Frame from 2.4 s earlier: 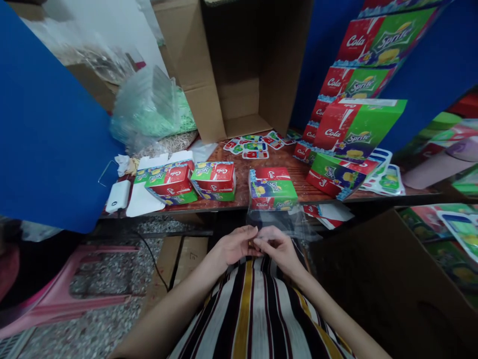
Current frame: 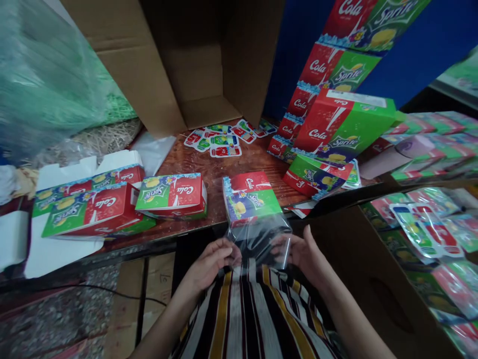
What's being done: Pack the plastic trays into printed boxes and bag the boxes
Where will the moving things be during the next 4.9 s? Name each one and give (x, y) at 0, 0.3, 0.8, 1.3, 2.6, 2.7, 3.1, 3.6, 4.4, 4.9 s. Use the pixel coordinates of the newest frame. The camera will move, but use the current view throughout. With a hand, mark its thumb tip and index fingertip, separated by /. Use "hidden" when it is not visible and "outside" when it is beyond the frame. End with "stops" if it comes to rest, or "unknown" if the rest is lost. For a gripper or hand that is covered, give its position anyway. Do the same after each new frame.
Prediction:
Cola/Sprite printed box: (252, 198) (252, 198) (252, 197) (250, 175) (247, 195) (256, 210) (262, 220) (259, 222) (260, 228) (290, 268)
clear plastic bag: (257, 229) (257, 229) (254, 217) (250, 186) (255, 199) (265, 214) (270, 223) (264, 225) (259, 228) (293, 265)
left hand: (232, 249)/(232, 252) (232, 250)/(234, 251) (235, 252)/(230, 254) (223, 189)/(221, 194) (236, 204)/(220, 185) unknown
right hand: (306, 225)/(278, 242) (288, 236)/(287, 239) (287, 236)/(289, 240) (285, 179)/(285, 184) (296, 190)/(290, 188) (301, 200)/(295, 194) (310, 219)/(298, 213) (303, 222)/(286, 214) (282, 259)/(287, 206) (327, 308)/(292, 223)

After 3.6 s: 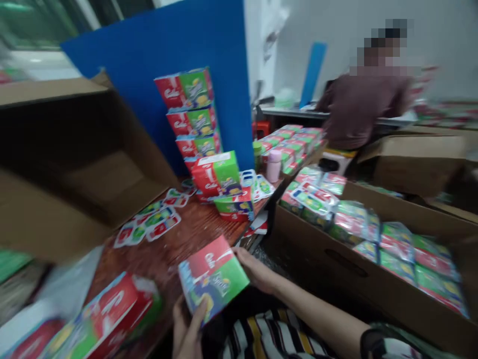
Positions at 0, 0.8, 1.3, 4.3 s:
Cola/Sprite printed box: (214, 279) (211, 287) (255, 305) hidden
clear plastic bag: (214, 281) (206, 289) (250, 303) hidden
left hand: (204, 301)/(193, 290) (202, 325)/(193, 293) (237, 327)/(229, 274) outside
right hand: (238, 254)/(230, 254) (235, 306)/(222, 248) (276, 325)/(235, 260) (191, 265)/(187, 229)

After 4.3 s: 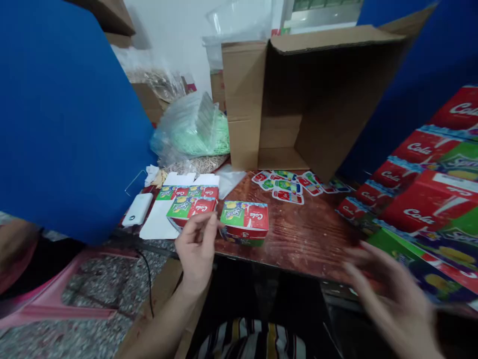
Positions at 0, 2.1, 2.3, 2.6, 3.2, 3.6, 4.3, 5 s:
Cola/Sprite printed box: (245, 221) (267, 226) (268, 225) (275, 218) (279, 224) (281, 225) (301, 234) (297, 235)
right hand: (334, 265)/(352, 232) (271, 246)/(283, 217) (270, 246)/(282, 216) (279, 237)/(284, 204) (278, 239)/(277, 214) (282, 237)/(282, 214) (306, 250)/(318, 225) (305, 253)/(315, 230)

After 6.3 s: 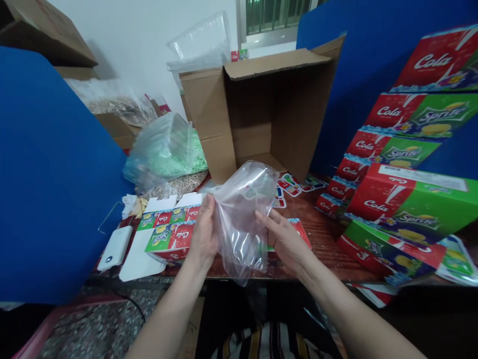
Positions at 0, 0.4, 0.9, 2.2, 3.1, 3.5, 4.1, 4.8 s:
clear plastic bag: (243, 218) (239, 223) (237, 220) (277, 301) (296, 288) (290, 310) (292, 304) (301, 313)
right hand: (258, 213)/(255, 207) (273, 215)/(282, 206) (253, 212)/(253, 210) (279, 236)/(268, 221) (291, 230)/(286, 224) (296, 248)/(292, 241) (305, 250)/(301, 245) (328, 252)/(325, 250)

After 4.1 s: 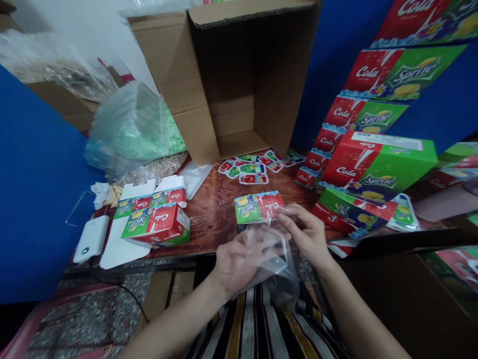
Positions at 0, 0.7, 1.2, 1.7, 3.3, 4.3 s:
clear plastic bag: (267, 264) (275, 270) (276, 275) (255, 298) (254, 196) (253, 194)
left hand: (251, 244)/(255, 247) (294, 266)/(290, 270) (283, 270)/(283, 274) (270, 259)/(262, 261) (239, 193)/(231, 200) (231, 205)/(236, 208)
right hand: (281, 217)/(278, 213) (302, 216)/(299, 215) (344, 285)/(330, 275) (281, 262)/(283, 268) (274, 190)/(278, 195) (283, 231)/(291, 228)

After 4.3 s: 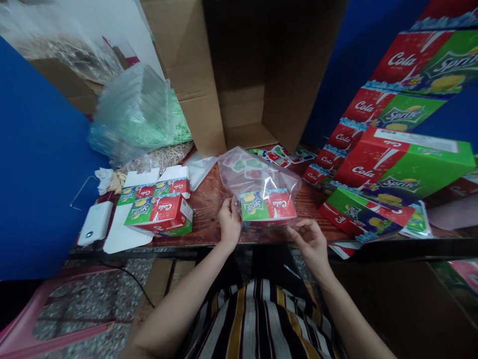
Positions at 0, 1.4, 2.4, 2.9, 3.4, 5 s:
clear plastic bag: (259, 189) (257, 189) (257, 191) (261, 192) (263, 201) (267, 210)
left hand: (236, 200)/(240, 202) (255, 216)/(237, 196) (263, 222)/(237, 194) (258, 230)/(232, 187) (260, 228)/(240, 191) (259, 231)/(240, 191)
right hand: (289, 229)/(297, 227) (297, 212)/(281, 197) (308, 200)/(274, 195) (321, 205)/(292, 184) (307, 210)/(282, 192) (318, 203)/(285, 188)

